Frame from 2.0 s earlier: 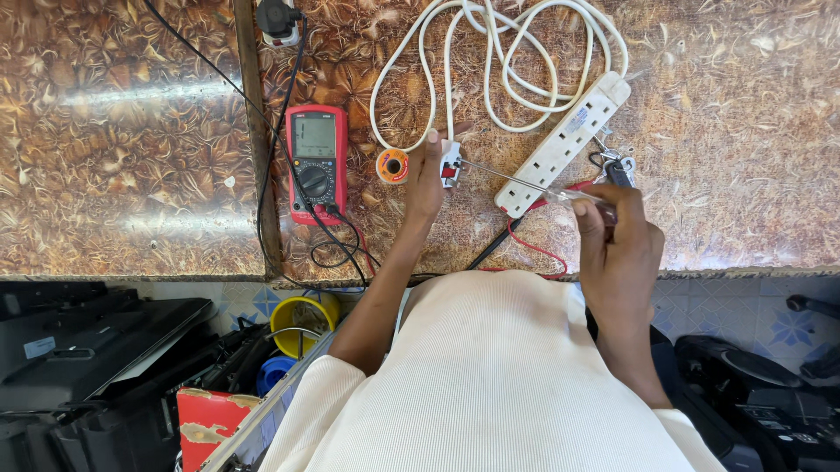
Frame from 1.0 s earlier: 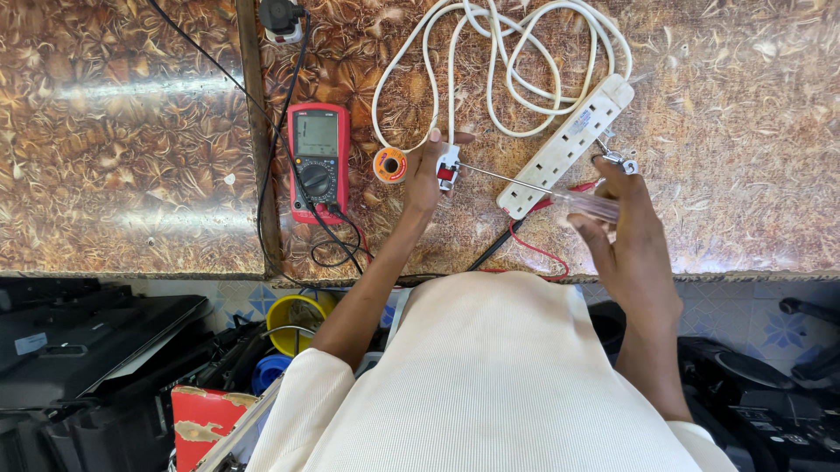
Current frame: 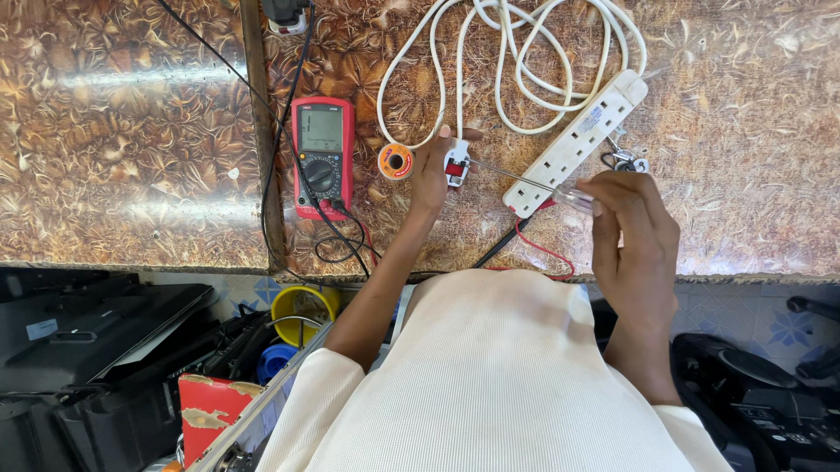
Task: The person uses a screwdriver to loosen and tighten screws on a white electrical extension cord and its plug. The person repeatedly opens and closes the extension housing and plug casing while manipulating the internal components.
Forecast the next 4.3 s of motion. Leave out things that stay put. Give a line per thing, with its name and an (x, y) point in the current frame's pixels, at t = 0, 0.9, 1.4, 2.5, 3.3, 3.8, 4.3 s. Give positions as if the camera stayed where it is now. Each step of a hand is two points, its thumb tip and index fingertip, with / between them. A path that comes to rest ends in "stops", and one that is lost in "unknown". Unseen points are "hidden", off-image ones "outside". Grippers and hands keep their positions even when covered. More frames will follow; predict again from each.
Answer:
screwdriver with clear purple handle: (549, 189) (550, 187) (555, 180) (560, 161) (556, 163) (561, 187) (546, 193)
left hand: (445, 138)/(478, 141) (443, 138)/(476, 140) (445, 137)/(476, 141) (453, 129)/(483, 130) (454, 130)/(482, 133) (436, 127)/(480, 133) (430, 127)/(477, 132)
right hand: (605, 205)/(577, 191) (595, 200)/(587, 191) (590, 206)/(582, 192) (600, 195)/(583, 201) (593, 195)/(575, 202) (614, 212)/(606, 219) (588, 217)/(581, 221)

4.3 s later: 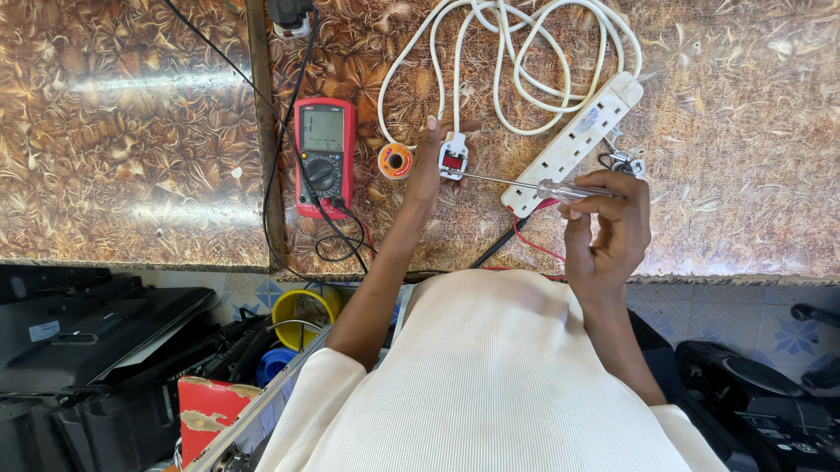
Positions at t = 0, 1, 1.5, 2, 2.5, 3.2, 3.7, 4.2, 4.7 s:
screwdriver with clear purple handle: (543, 187) (537, 201) (535, 199) (534, 199) (535, 201) (537, 200) (536, 195) (541, 191) (578, 159)
right hand: (585, 210)/(577, 215) (571, 217)/(559, 205) (566, 221)/(551, 192) (566, 219)/(559, 204) (567, 225)/(540, 210) (577, 220)/(551, 206) (576, 214)/(565, 191) (583, 211)/(568, 214) (624, 196)/(608, 199)

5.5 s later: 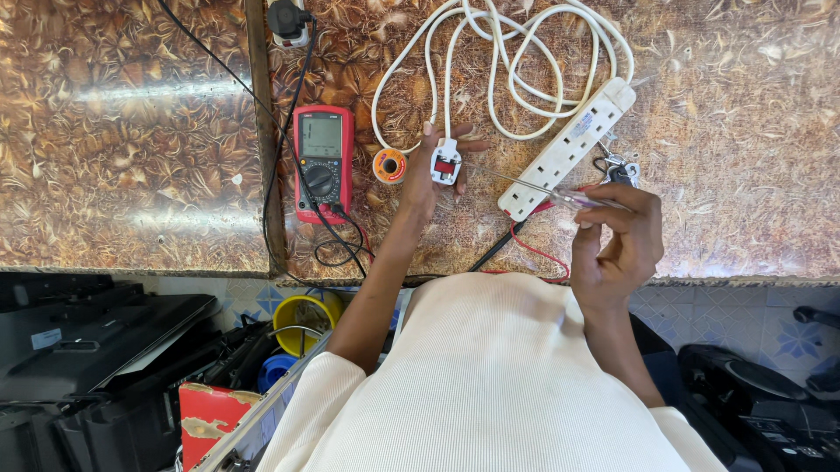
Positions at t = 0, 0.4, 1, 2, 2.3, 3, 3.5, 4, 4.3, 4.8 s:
screwdriver with clear purple handle: (556, 194) (544, 199) (506, 237) (529, 216) (525, 215) (528, 213) (525, 211) (524, 209) (523, 201) (526, 209)
right hand: (593, 218)/(581, 224) (588, 218)/(575, 225) (523, 270)/(508, 287) (545, 233)/(546, 226) (550, 237)/(529, 224) (554, 224)/(543, 207) (558, 233)/(532, 221) (552, 234)/(538, 216) (546, 233)/(539, 215) (563, 228)/(533, 221)

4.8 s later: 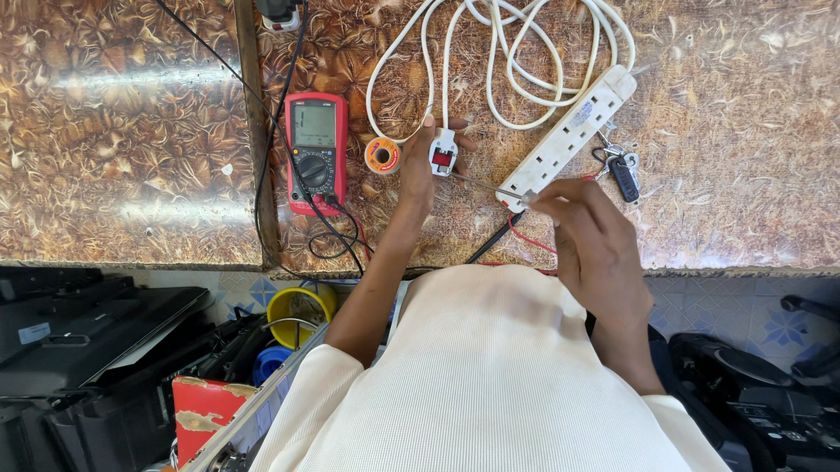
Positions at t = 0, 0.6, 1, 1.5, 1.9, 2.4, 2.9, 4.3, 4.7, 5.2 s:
screwdriver with clear purple handle: (526, 199) (524, 195) (524, 200) (527, 200) (532, 199) (531, 200) (531, 202) (560, 181) (567, 160) (550, 155)
white extension cord plug: (442, 153) (443, 154) (443, 153) (439, 152) (441, 153) (444, 157) (447, 153) (444, 132) (440, 119) (438, 140)
left hand: (430, 127)/(464, 130) (430, 128)/(464, 131) (430, 127)/(465, 131) (425, 128)/(461, 131) (427, 128)/(461, 134) (424, 131)/(458, 146) (429, 135)/(446, 130) (437, 104)/(440, 108) (449, 105)/(440, 104) (440, 102)/(464, 114)
right hand: (564, 219)/(533, 212) (556, 216)/(536, 202) (556, 216)/(532, 200) (550, 219)/(541, 207) (551, 216)/(553, 206) (546, 219)/(545, 206) (548, 222)/(547, 208) (597, 207)/(584, 189) (596, 187)/(589, 172) (573, 183)/(566, 168)

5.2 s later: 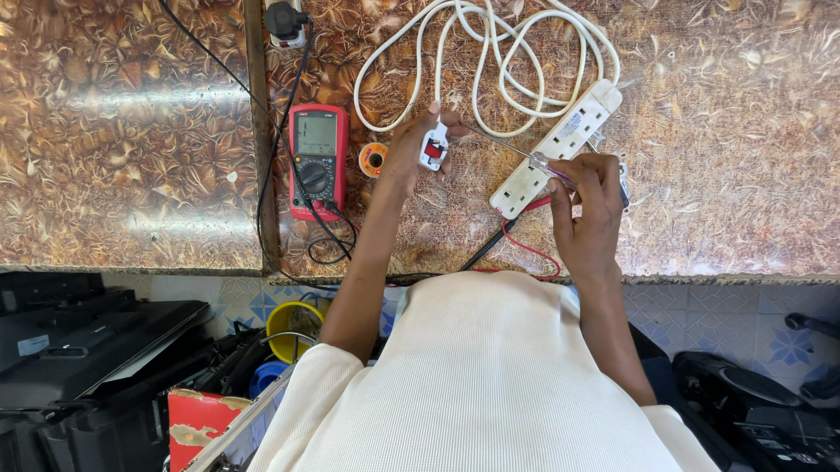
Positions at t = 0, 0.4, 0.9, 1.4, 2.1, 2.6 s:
screwdriver with clear purple handle: (535, 157) (551, 156) (514, 119) stops
white extension cord plug: (433, 148) (433, 147) (451, 152) (476, 154) (488, 166) (490, 167)
white plug cover: (430, 135) (436, 143) (443, 153) (453, 175) (437, 176) (441, 173)
left hand: (435, 112)/(458, 124) (429, 111)/(452, 121) (457, 145)/(458, 133) (458, 150)/(467, 139) (436, 155)/(442, 153) (458, 172)/(449, 162)
right hand: (559, 184)/(551, 170) (575, 184)/(569, 169) (529, 166)/(522, 148) (477, 183)/(482, 143) (502, 190)/(493, 156) (505, 193)/(496, 159)

